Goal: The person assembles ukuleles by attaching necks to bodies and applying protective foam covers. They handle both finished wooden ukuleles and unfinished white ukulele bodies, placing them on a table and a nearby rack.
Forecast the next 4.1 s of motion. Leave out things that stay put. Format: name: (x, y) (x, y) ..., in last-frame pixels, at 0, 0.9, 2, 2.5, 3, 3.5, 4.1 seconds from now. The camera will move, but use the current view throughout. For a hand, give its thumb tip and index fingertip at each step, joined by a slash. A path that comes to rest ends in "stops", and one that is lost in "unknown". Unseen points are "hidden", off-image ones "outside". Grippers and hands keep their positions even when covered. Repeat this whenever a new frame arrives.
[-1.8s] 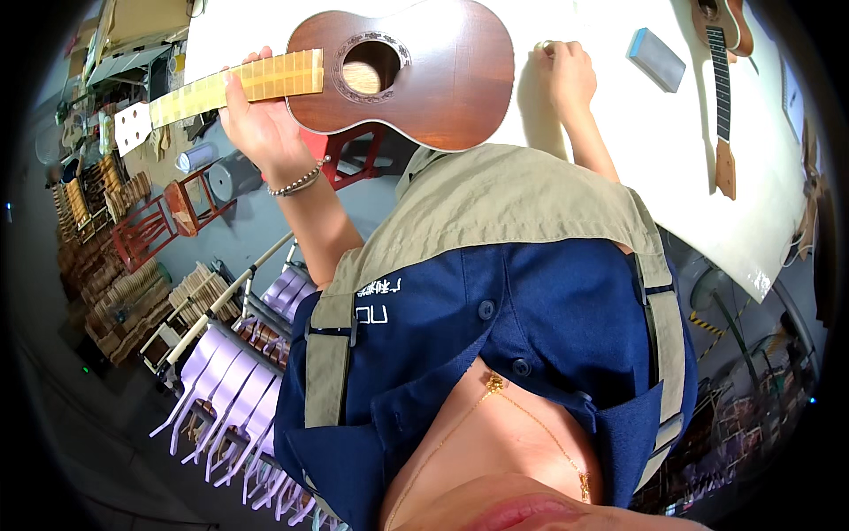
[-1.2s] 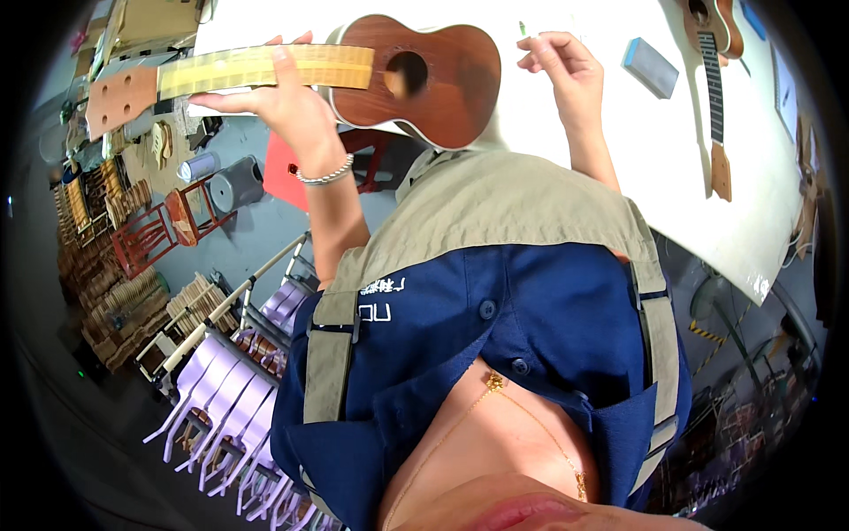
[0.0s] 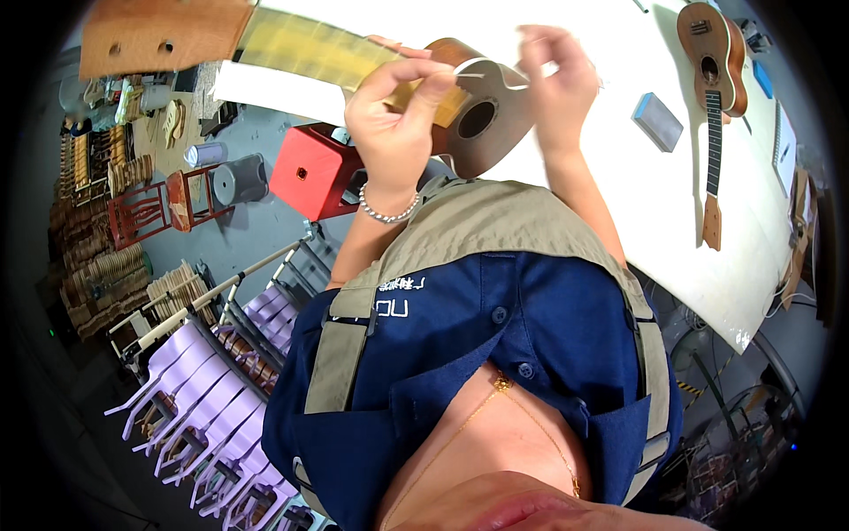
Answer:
wooden ukulele with yellow taped fretboard: (458, 109) (396, 117) (398, 122) (409, 116) (390, 135) (416, 150) (418, 142)
small roll of tape: (533, 64) (520, 94) (595, 131) (593, 147) stops
short strip of white tape: (471, 72) (472, 125) (449, 142) (449, 142) hidden hidden hidden
left hand: (453, 75)/(444, 71) (303, 119)/(280, 104) (306, 134)/(281, 121) (307, 122)/(282, 101) (255, 154)/(195, 175) (241, 167)/(225, 123) (321, 143)/(319, 121)
right hand: (527, 37)/(524, 33) (491, 117)/(492, 114) (592, 130)/(600, 119) (518, 131)/(509, 126) (508, 147)/(546, 111) (555, 129)/(519, 120) (543, 128)/(519, 135)

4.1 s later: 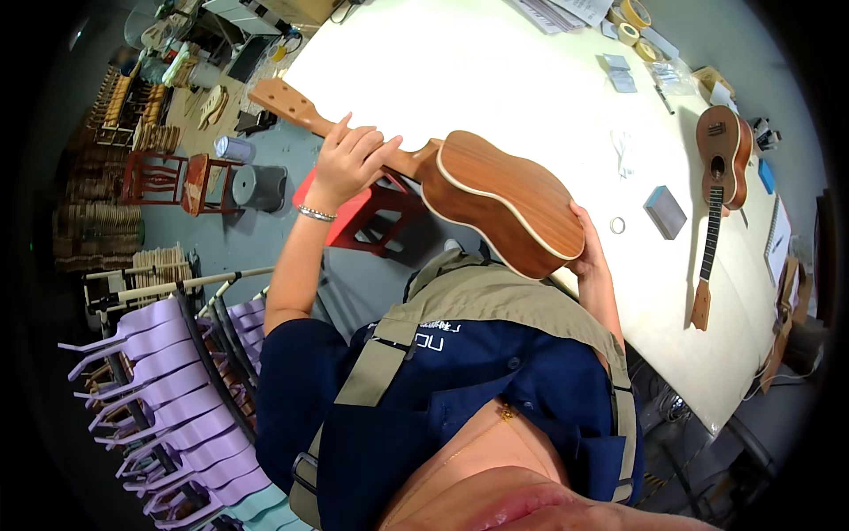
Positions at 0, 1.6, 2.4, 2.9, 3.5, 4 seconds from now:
wooden ukulele with yellow taped fretboard: (471, 189) (401, 105) stops
wooden ukulele with black fretboard: (718, 179) (498, 50) (477, 159) (464, 154) (475, 156) (473, 163)
left hand: (388, 163)/(395, 142) (535, 71)/(526, 59) (380, 121)/(391, 109) (372, 122)/(391, 113) (385, 126)/(393, 107) (429, 168)/(416, 106)
right hand: (577, 201)/(552, 206) (621, 165)/(654, 148) (598, 203)/(577, 185) (595, 197)/(569, 182) (600, 203)/(574, 185) (555, 228)/(580, 191)

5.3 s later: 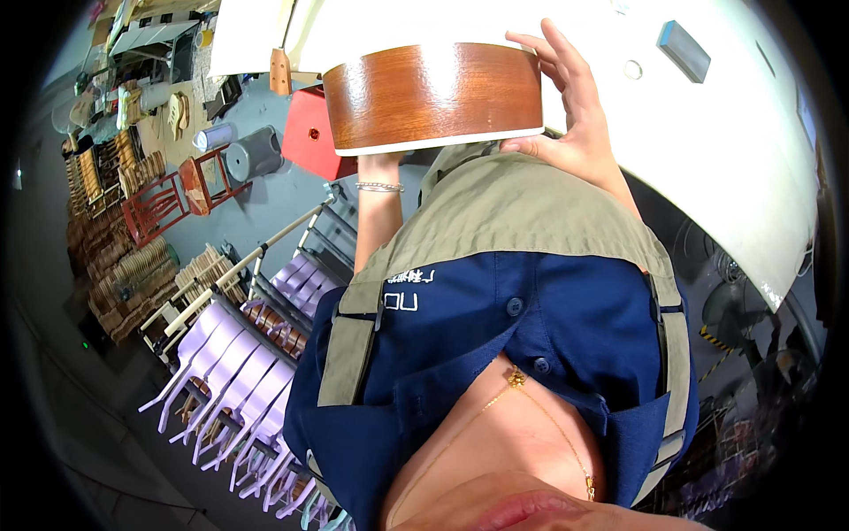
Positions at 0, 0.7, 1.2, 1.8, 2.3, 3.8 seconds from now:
wooden ukulele with black fretboard: (431, 97) (414, 96) (416, 85) (447, 45) (414, 68) (466, 77)
left hand: (357, 79)/(379, 67) (282, 101)/(300, 82) (324, 66)/(310, 58) (372, 22)/outside (309, 74)/(326, 61) (354, 86)/(357, 50)
right hand: (502, 160)/(541, 28) (508, 118)/(554, 24) (521, 103)/(561, 32) (538, 73)/(570, 24) (603, 87)/(561, 52) (584, 98)/(585, 69)

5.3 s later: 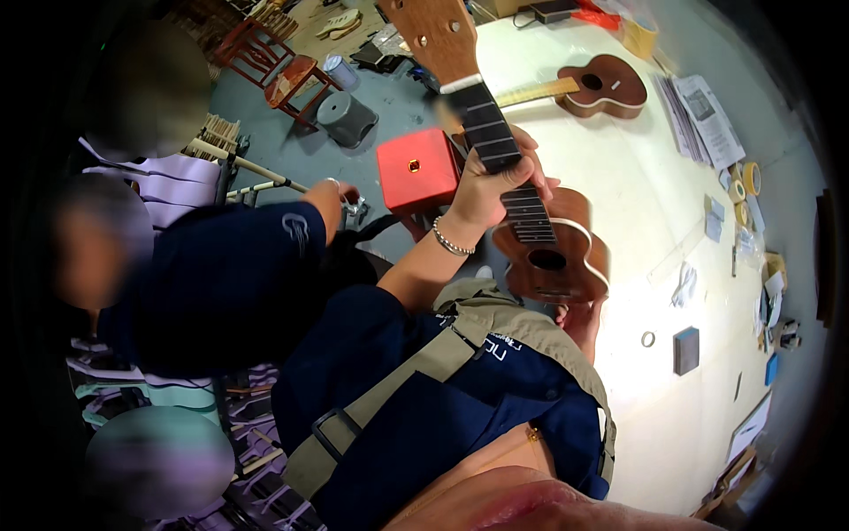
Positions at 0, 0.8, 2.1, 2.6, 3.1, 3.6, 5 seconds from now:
wooden ukulele with black fretboard: (544, 246) (510, 263) (297, 383) (299, 366) (310, 352) (292, 367) (292, 367)
lavender ukulele: hidden hidden hidden hidden hidden outside (208, 476)
lavender ukulele: hidden hidden hidden hidden hidden outside (193, 466)
left hand: (534, 161)/(540, 146) (517, 265)/(518, 245) (382, 428)/(376, 434) (428, 403)/(436, 409) (427, 400)/(439, 403) (410, 428)/(422, 426) (300, 514)/(301, 514)
right hand: (599, 295)/(566, 288) (534, 293)/(547, 246) (304, 341)/(291, 336) (290, 341)/(285, 336) (299, 335)/(303, 335) (340, 407)/(343, 407) (182, 500)/(163, 485)

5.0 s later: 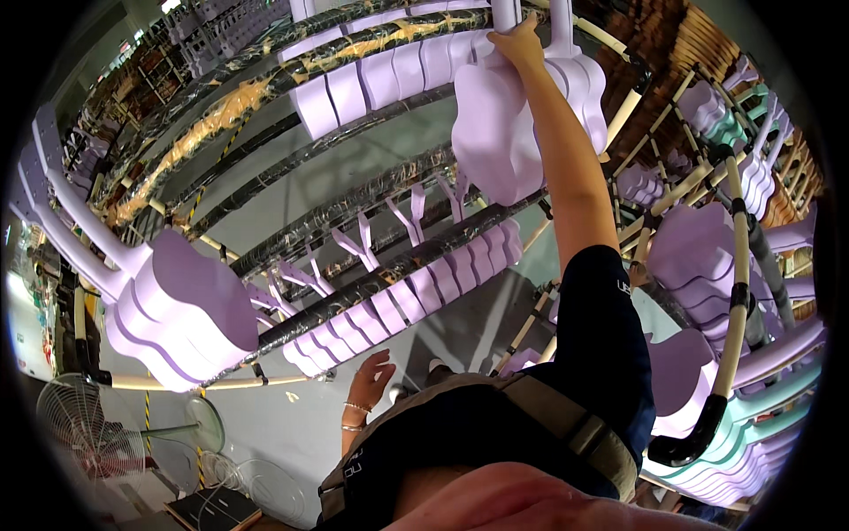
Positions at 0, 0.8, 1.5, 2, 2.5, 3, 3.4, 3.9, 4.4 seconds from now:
pair of lavender ukuleles: (573, 86) (573, 86) (563, 93) (522, 144) outside outside outside outside outside
lavender ukulele: (494, 119) (567, 297) (489, 329) (422, 353) (444, 484) outside outside outside outside
lavender ukulele: (533, 113) (610, 229) (581, 312) (512, 364) outside outside outside hidden hidden
left hand: (392, 370)/(385, 353) (527, 48)/(520, 26) outside outside outside/(593, 525) outside outside outside outside
right hand: (488, 38)/(539, 17) (638, 257)/(667, 251) (514, 322)/(523, 319) (457, 390)/(489, 380) (450, 519)/(473, 524) outside outside outside outside

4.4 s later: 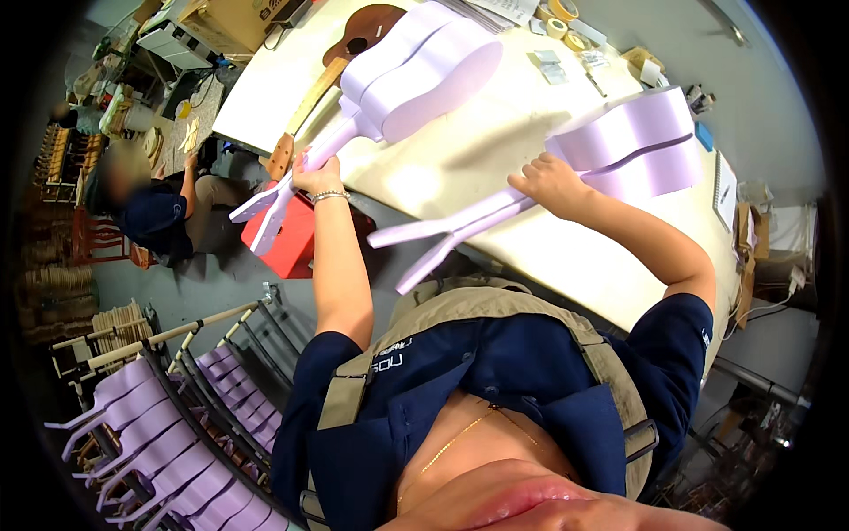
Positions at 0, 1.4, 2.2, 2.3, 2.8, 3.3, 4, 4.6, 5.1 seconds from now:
pair of lavender ukuleles: (398, 85) (326, 216) stops
lavender ukulele: (604, 143) (490, 98) (430, 108) (436, 122) (438, 225) (429, 257) (424, 264) (427, 260) (421, 249)
lavender ukulele: (621, 182) (450, 80) (329, 203) stops
left hand: (299, 155)/(302, 151) (330, 127)/(355, 131) (366, 145)/(401, 142) (371, 165)/(401, 157) (345, 286)/(334, 249) (333, 320)/(313, 285) (321, 321)/(294, 286) (326, 316)/(300, 279) (290, 272)/(306, 246)
right hand: (541, 188)/(526, 183) (418, 152)/(410, 149) (554, 215)/(566, 208) (567, 200)/(573, 196) (558, 178)/(521, 180) (539, 200)/(505, 201) (544, 214)/(509, 213) (545, 215)/(509, 212) (543, 222)/(545, 219)

